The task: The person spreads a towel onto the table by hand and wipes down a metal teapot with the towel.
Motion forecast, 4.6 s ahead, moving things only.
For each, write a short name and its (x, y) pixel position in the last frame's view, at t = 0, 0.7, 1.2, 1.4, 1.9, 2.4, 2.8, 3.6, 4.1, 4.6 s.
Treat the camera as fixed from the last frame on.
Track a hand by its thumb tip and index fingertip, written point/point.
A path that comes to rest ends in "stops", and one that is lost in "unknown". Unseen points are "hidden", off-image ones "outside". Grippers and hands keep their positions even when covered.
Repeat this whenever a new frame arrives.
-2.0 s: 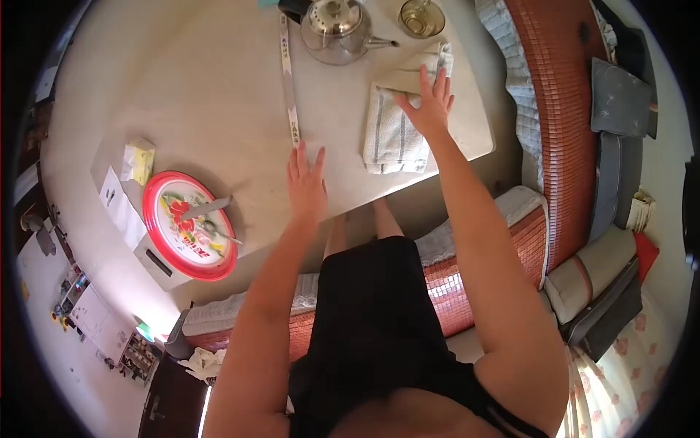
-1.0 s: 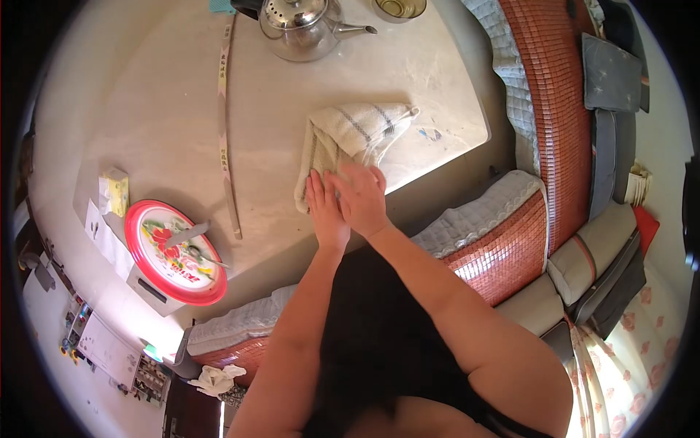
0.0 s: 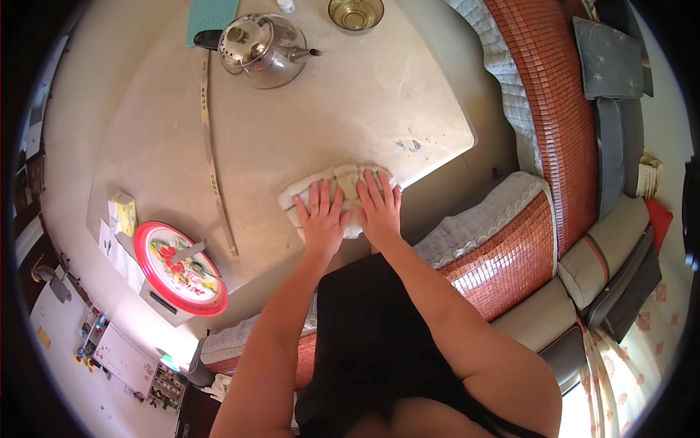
white striped towel: (339, 199) (383, 117) (416, 130) (430, 117) (341, 201) (354, 114) (290, 217) (264, 191) (254, 193) (275, 255)
left hand: (346, 211)/(339, 188) (378, 131)/(384, 103) (429, 138)/(435, 114) (440, 127)/(444, 105) (338, 215)/(327, 199) (352, 113)/(348, 89) (285, 225)/(266, 213) (259, 192)/(238, 179) (247, 195)/(227, 187) (269, 262)/(250, 256)
right hand: (359, 207)/(361, 183) (393, 127)/(414, 102) (446, 137)/(461, 119) (450, 126)/(470, 110) (353, 202)/(342, 180) (360, 99)/(374, 75) (286, 225)/(278, 201) (267, 183)/(259, 167) (254, 191)/(240, 176) (283, 259)/(267, 253)

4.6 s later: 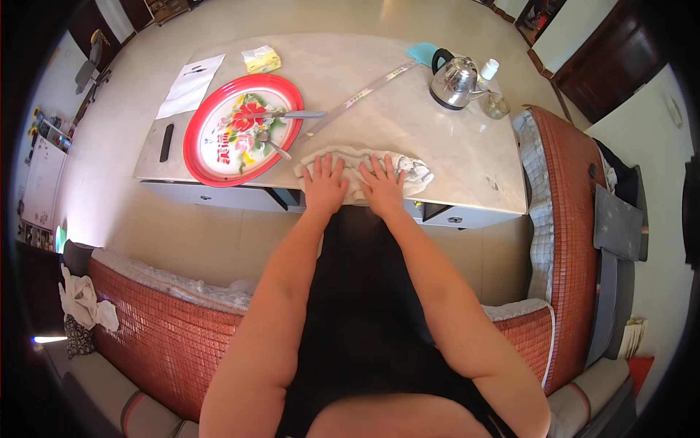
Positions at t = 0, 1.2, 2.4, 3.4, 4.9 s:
white striped towel: (361, 175) (353, 137) (380, 118) (359, 172) (382, 174)
left hand: (345, 180)/(339, 159) (329, 141)/(324, 123) (372, 115)/(372, 98) (344, 174)/(344, 152) (370, 173)/(370, 154)
right hand: (363, 185)/(362, 165) (343, 139)/(341, 121) (386, 116)/(394, 101) (365, 178)/(363, 162) (393, 181)/(391, 163)

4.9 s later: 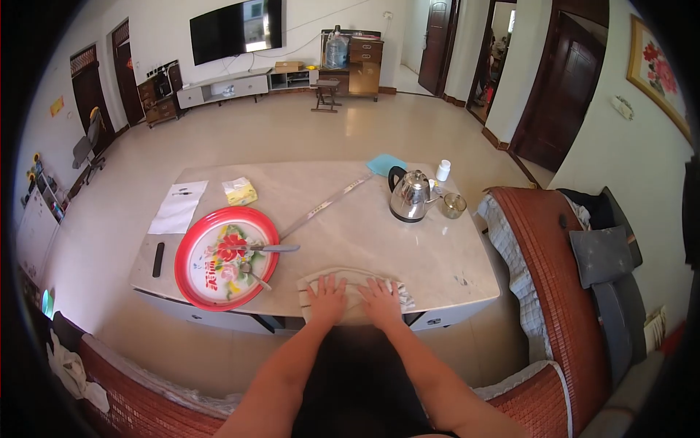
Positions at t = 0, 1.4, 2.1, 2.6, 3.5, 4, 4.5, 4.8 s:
white striped towel: (354, 296) (370, 286) (364, 286) (361, 285) (392, 241) (386, 279) (406, 284) (433, 255)
left hand: (344, 297)/(342, 280) (358, 286)/(341, 234) (355, 366)/(285, 307) (114, 336)/(58, 260) (387, 243)/(384, 226) (377, 293)/(374, 271) (401, 293)/(397, 272) (435, 263)/(431, 245)
right hand: (365, 301)/(361, 286) (376, 290)/(371, 274) (375, 279)/(374, 265) (377, 290)/(372, 272) (402, 243)/(401, 230) (394, 285)/(392, 270) (419, 286)/(415, 271) (448, 257)/(445, 244)

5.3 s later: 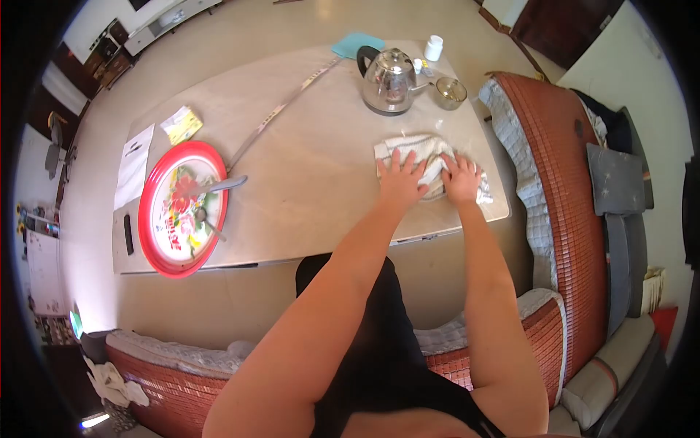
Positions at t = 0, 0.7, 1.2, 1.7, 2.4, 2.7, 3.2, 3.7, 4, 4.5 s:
white striped towel: (429, 166) (305, 228) (281, 223) (408, 193) (414, 191) (411, 191) (413, 191) (408, 205) (398, 218) (408, 211)
metal teapot with black handle: (388, 82) (388, 82) (388, 82) (388, 82) (388, 82) (384, 90) (314, 142) (297, 214) (297, 210) (296, 206)
left hand: (425, 189)/(423, 161) (298, 250)/(284, 223) (281, 242)/(264, 218) (407, 219)/(398, 186) (362, 60)/(377, 42) (355, 70)/(358, 64) (302, 165)/(289, 149) (296, 246)/(273, 230) (290, 240)/(270, 223) (284, 238)/(266, 224)
right hand: (445, 172)/(443, 156) (324, 230)/(313, 213) (299, 223)/(285, 209) (429, 194)/(420, 176) (430, 184)/(429, 169) (430, 185)/(428, 169) (426, 189)/(423, 172) (415, 176)/(409, 166) (421, 219)/(419, 204) (432, 220)/(433, 215)

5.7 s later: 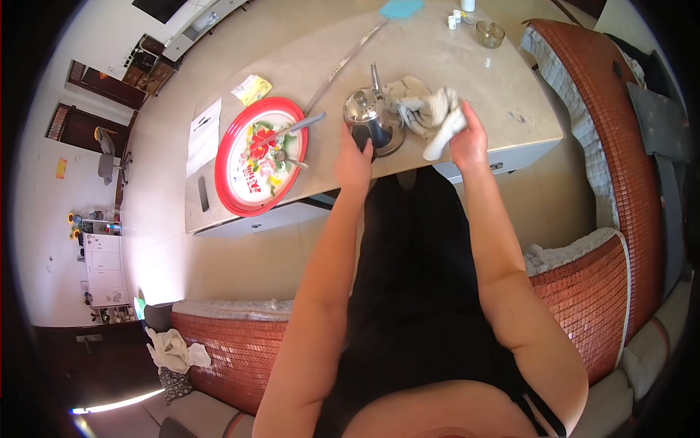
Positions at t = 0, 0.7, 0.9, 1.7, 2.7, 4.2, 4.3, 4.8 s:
white striped towel: (429, 114) (412, 124) (407, 119) (411, 118) (410, 119) (411, 122) (407, 119) (411, 123)
right hand: (467, 103)/(450, 96) (393, 175)/(385, 159) (391, 161)/(382, 147) (405, 156)/(396, 140) (399, 163)/(388, 146) (395, 171)/(391, 151) (387, 161)/(382, 139) (392, 168)/(389, 152)

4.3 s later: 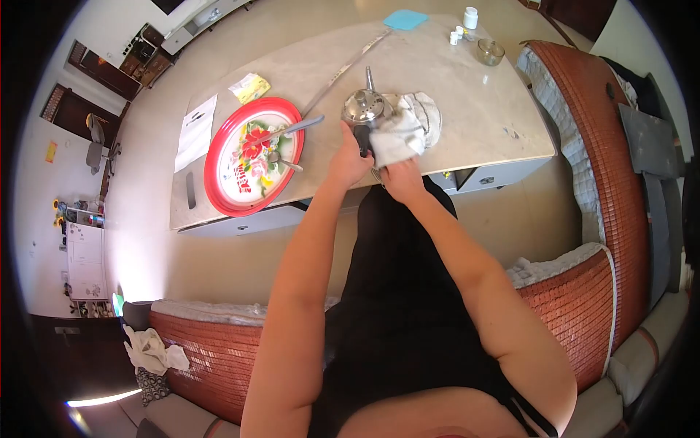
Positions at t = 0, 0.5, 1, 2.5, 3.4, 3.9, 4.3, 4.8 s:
left hand: (370, 154)/(337, 121) (370, 154)/(338, 118) (371, 154)/(340, 118) (365, 144)/(334, 99) (362, 137)/(334, 99) (367, 130)/(341, 107) (369, 129)/(350, 110) (369, 116)/(352, 105)
right hand: (385, 168)/(381, 146) (389, 176)/(386, 159) (382, 172)/(382, 165) (376, 127)/(377, 112) (386, 129)/(384, 123) (388, 124)/(386, 117) (375, 143)/(374, 130) (389, 151)/(386, 142)

